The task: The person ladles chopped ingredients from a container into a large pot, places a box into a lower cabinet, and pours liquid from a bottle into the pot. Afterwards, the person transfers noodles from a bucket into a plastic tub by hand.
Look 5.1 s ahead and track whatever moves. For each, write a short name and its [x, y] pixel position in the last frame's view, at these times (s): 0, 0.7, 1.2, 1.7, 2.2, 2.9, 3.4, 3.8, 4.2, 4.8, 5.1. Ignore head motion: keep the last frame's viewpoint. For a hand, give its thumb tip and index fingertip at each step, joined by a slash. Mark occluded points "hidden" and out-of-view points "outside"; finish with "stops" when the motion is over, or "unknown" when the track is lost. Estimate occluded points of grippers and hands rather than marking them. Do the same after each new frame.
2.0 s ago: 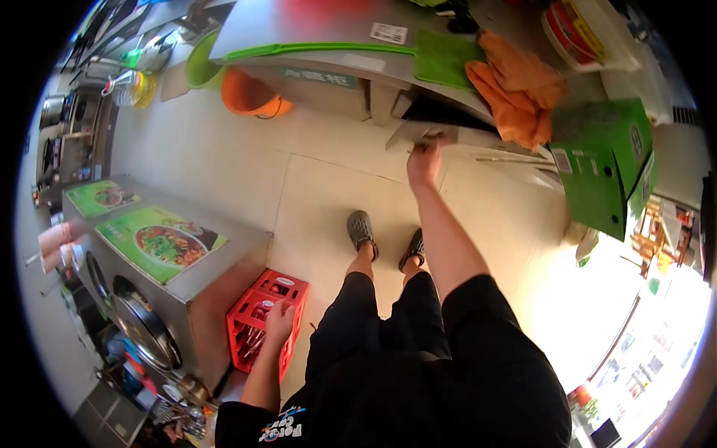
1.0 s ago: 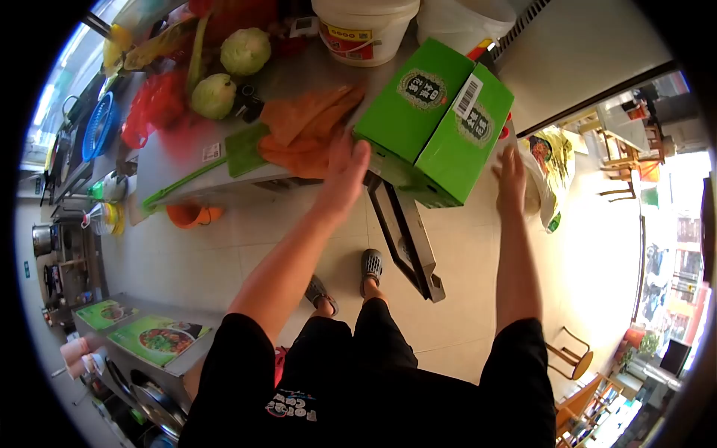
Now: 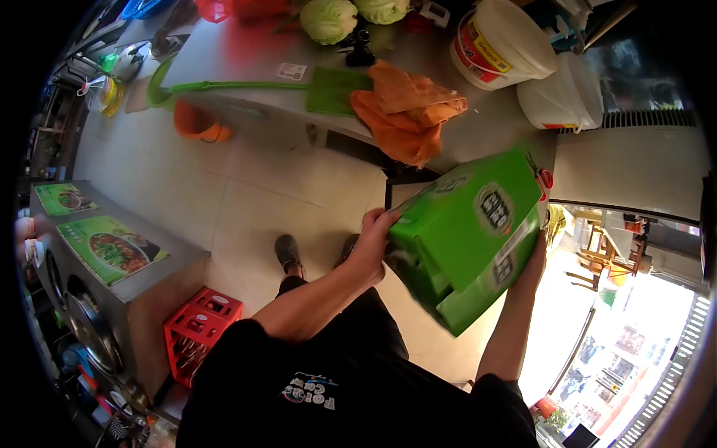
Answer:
stainless steel cabinet door: [409, 188] [409, 188] [409, 188] [409, 188] [409, 188] [409, 227] [397, 227] [371, 192] [363, 152] hidden hidden
green cardboard box: [470, 235] [321, 219] [349, 166] [362, 156] [332, 142] [332, 142] hidden hidden hidden hidden hidden
pale orange cloth: [417, 95] [417, 95] [417, 95] [417, 95] [417, 95] [417, 95] [417, 95] [417, 95] [417, 95] [418, 96] [430, 54]
left hand: [395, 212]/[390, 210] [272, 227]/[278, 228] [311, 173]/[318, 174] [342, 150]/[347, 149] [303, 204]/[303, 202] [189, 287]/[193, 283] [180, 298]/[183, 294] [187, 293]/[190, 290] [176, 285]/[177, 282] [215, 248]/[215, 245] [211, 253]/[209, 250]
right hand: [544, 232]/[531, 222] [372, 204]/[364, 209] [389, 151]/[383, 149] [382, 170]/[379, 171] [365, 205]/[368, 195] [420, 284]/[435, 284] [395, 278]/[413, 282] [328, 203]/[344, 209] [325, 149]/[343, 141] [423, 110]/[426, 80] [447, 68]/[452, 52]

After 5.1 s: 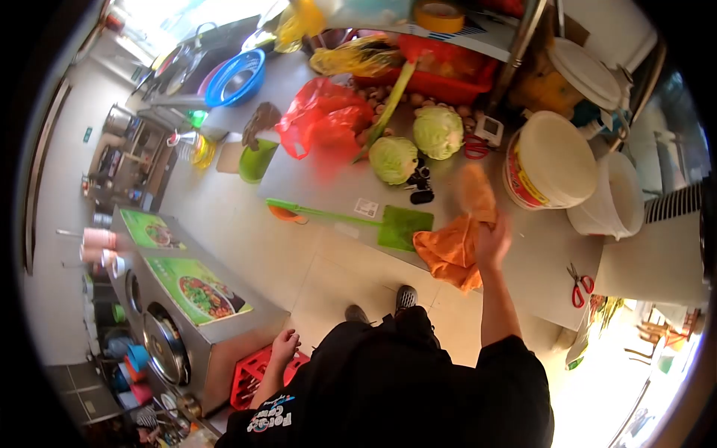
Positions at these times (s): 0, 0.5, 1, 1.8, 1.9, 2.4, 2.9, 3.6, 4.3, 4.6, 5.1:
pale orange cloth: [477, 196] [326, 200] [346, 198] hidden hidden hidden hidden hidden hidden hidden hidden
large plastic bottle of dark liquid: hidden hidden [138, 179] [138, 179] [138, 179] [138, 179] [138, 179] [138, 179] [137, 182] [135, 181] [118, 179]
left hand: [297, 333]/[295, 329] [270, 344]/[273, 342] [228, 321]/[231, 320] [167, 273]/[170, 275] [168, 265]/[170, 268] [128, 218]/[130, 220] [123, 200]/[124, 202] [113, 199]/[115, 201] [139, 171]/[141, 170] [137, 171]/[140, 171] [125, 186]/[127, 187]
right hand: [485, 222]/[489, 207] [331, 208]/[327, 189] [330, 221]/[337, 198] [160, 185]/[157, 180] [165, 187]/[166, 184] [177, 149]/[179, 150] [156, 136]/[158, 135] [128, 166]/[130, 165] [134, 182]/[133, 181] [130, 180]/[132, 178] [112, 175]/[115, 173]

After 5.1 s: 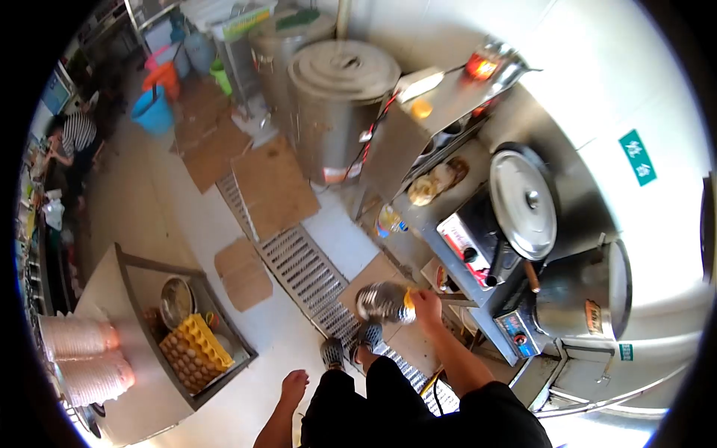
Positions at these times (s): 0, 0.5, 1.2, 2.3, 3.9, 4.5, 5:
large plastic bottle of dark liquid: [384, 302] [461, 392] [608, 329] [620, 317] [628, 322] stops
left hand: [304, 374]/[305, 372] [370, 376]/[390, 373] [568, 348]/[559, 340] [615, 327]/[603, 317] [624, 333]/[614, 319] stops
right hand: [412, 289]/[415, 295] [551, 404]/[544, 397] [636, 326]/[636, 323] [626, 314]/[624, 311] stops

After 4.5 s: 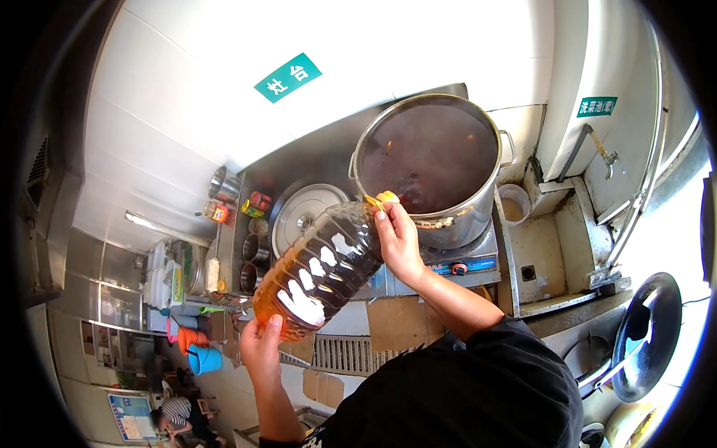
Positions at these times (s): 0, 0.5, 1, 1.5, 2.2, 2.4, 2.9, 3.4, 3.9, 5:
large plastic bottle of dark liquid: [320, 268] [321, 269] [325, 269] [353, 256] [291, 380] [285, 403] [334, 343] [364, 285] stops
left hand: [275, 317]/[272, 311] [274, 317]/[272, 312] [280, 321]/[279, 315] [328, 322]/[345, 315] [287, 407]/[302, 396] [310, 420]/[322, 415] outside outside [373, 442]/[380, 441] outside
right hand: [379, 213]/[377, 214] [379, 214]/[377, 214] [377, 212]/[377, 212] [319, 207]/[323, 201] [240, 390]/[239, 385] [268, 396]/[274, 394] [321, 338]/[328, 335] [359, 277]/[364, 273] [352, 319]/[353, 311] [354, 383]/[358, 378]

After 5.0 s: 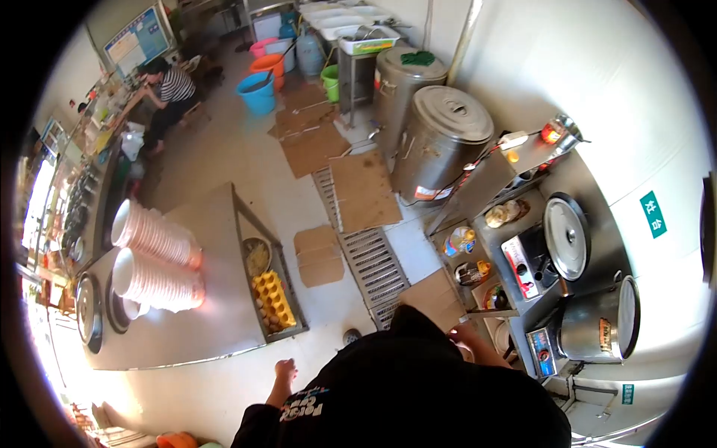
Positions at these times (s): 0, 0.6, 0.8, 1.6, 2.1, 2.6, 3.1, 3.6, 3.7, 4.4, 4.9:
round steel boiler lid: [412, 63] [412, 63] [412, 63] [412, 63] [402, 67] [396, 59] [414, 50] [403, 52] [400, 55] stops
dark green cloth: [418, 57] [418, 57] [418, 57] [418, 57] [409, 62] [403, 55] [422, 47] [412, 49] [410, 52] [408, 59] [408, 59]
left hand: [294, 356]/[295, 362] [296, 273]/[294, 281] [302, 184]/[298, 185] [294, 113]/[291, 117] [261, 180]/[259, 185] [266, 146]/[266, 150] [275, 143]/[276, 149] [272, 142]/[273, 148] [271, 143]/[272, 148] [277, 128]/[277, 134] [277, 132]/[277, 137]
right hand: [450, 335]/[453, 333] [382, 151]/[374, 159] [349, 117]/[343, 126] [351, 78]/[349, 82] [407, 69]/[409, 69] [403, 60]/[409, 61] [421, 47]/[424, 50] [412, 49]/[414, 50] [410, 53]/[412, 54] [439, 49]/[443, 48] [440, 50]/[444, 51]

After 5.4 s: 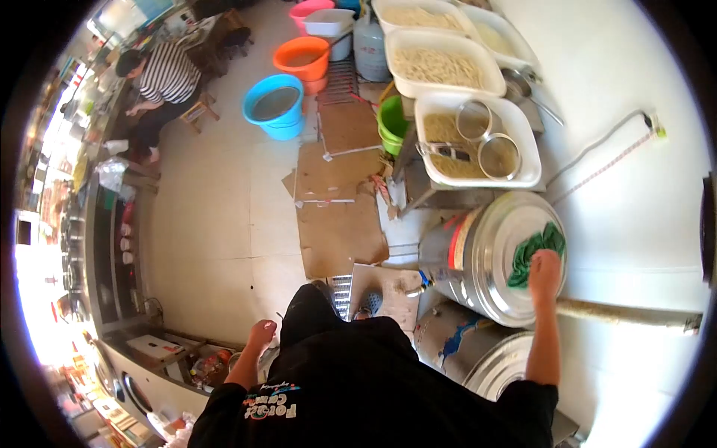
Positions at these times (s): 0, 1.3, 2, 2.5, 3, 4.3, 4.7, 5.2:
gray gas cylinder: [372, 49] [372, 49] [372, 48] [370, 52] [375, 54] [367, 63] [371, 68] [368, 58]
left hand: [273, 323]/[274, 324] [275, 91]/[273, 97] [372, 5]/[375, 3] [375, 2]/[384, 2] [373, 5]/[372, 7] [356, 13]/[355, 17] [360, 21]/[363, 23] [360, 12]/[362, 15]
right hand: [535, 259]/[538, 256] [369, 65]/[372, 63] [365, 46]/[370, 53] [360, 36]/[364, 41] [362, 29]/[366, 32] [372, 28]/[374, 33] [371, 20]/[373, 24] [375, 21]/[377, 25]

